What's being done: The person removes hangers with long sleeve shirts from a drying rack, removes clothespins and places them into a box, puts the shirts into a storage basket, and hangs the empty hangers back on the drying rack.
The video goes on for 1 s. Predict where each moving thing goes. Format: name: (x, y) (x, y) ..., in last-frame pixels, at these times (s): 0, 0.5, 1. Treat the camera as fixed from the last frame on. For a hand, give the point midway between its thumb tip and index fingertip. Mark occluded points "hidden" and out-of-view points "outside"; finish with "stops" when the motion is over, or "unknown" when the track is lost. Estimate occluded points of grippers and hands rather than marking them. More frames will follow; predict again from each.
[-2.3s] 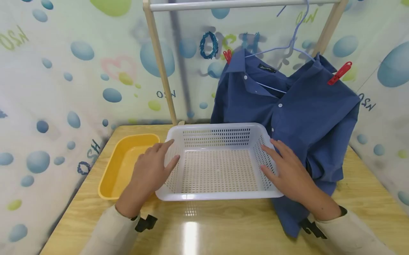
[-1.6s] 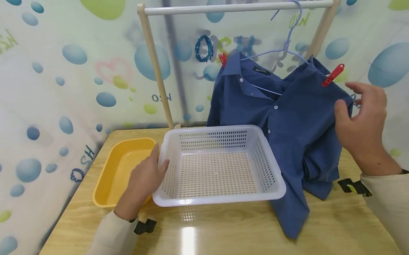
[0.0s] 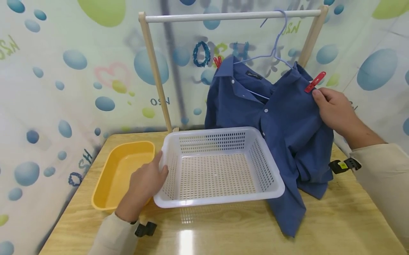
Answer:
light blue clothes hanger: (273, 55) (276, 52) (284, 39)
red clothespin: (218, 62) (220, 59) (219, 48)
red clothespin: (316, 82) (321, 76) (333, 67)
right hand: (308, 93) (316, 89) (326, 81)

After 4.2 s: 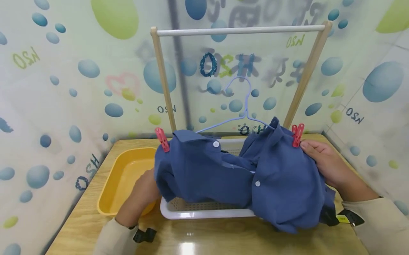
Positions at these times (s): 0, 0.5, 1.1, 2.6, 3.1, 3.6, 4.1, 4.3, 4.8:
light blue clothes hanger: (246, 117) (241, 128) (233, 137) (231, 144) stops
red clothespin: (163, 140) (178, 148) (176, 156) (177, 156) (178, 157) (177, 157) (180, 164) stops
red clothespin: (297, 135) (286, 142) (277, 147) (269, 152) stops
right hand: (295, 147) (285, 152) (277, 157) (271, 162) stops

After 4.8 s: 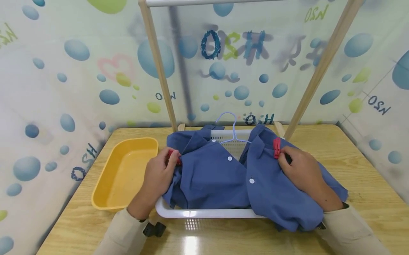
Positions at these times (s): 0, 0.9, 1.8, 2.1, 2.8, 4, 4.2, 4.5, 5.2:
red clothespin: (176, 157) (175, 157) (175, 157) (174, 156) (174, 156) (167, 152) (164, 152) (162, 151) (144, 151)
left hand: (174, 154) (173, 153) (171, 153) (170, 151) (169, 151) (168, 150) (166, 149) (163, 148) (150, 150)

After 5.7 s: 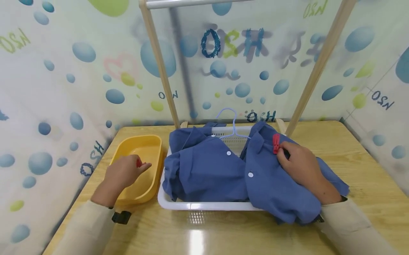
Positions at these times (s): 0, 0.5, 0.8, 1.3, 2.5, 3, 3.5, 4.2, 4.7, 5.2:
blue long-sleeve shirt: (245, 172) (244, 173) (244, 172) (245, 172) (244, 172) (244, 171) (245, 171) (256, 174) stops
light blue clothes hanger: (235, 134) (234, 134) (234, 135) (234, 134) (234, 134) (235, 135) (236, 138) (226, 122) (235, 129) (233, 132)
red clothespin: (139, 163) (144, 172) (145, 173) (146, 171) (149, 176) stops
left hand: (141, 169) (143, 175) (144, 177) (144, 175) (145, 177) (155, 149) (209, 134) (261, 138) (271, 136) (270, 137)

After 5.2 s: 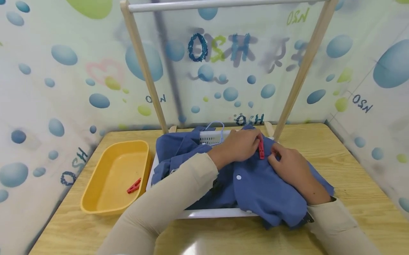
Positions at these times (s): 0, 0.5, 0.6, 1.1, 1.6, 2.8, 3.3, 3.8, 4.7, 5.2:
blue long-sleeve shirt: (245, 178) (244, 178) (244, 179) (244, 178) (245, 178) (245, 178) (245, 177) (245, 177) (236, 175) (234, 175)
red clothespin: (261, 148) (262, 149) (263, 149) (263, 149) (263, 149) (263, 148) (261, 143) (259, 129) (216, 117) (167, 125)
left hand: (258, 141) (259, 143) (260, 143) (262, 142) (263, 139) (258, 138) (257, 133) (258, 123) (218, 115) (169, 124)

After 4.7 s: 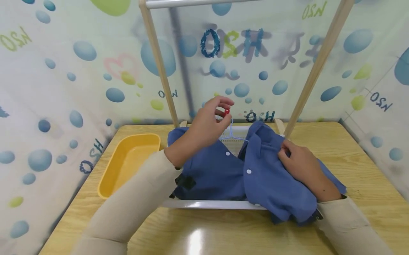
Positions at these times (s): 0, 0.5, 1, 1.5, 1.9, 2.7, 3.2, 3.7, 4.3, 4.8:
red clothespin: (227, 111) (179, 119) (148, 137) (135, 171) (133, 182) stops
left hand: (230, 110) (181, 118) (150, 136) (140, 164) (140, 174) (151, 151) (181, 148) (187, 148) (187, 153) (185, 151)

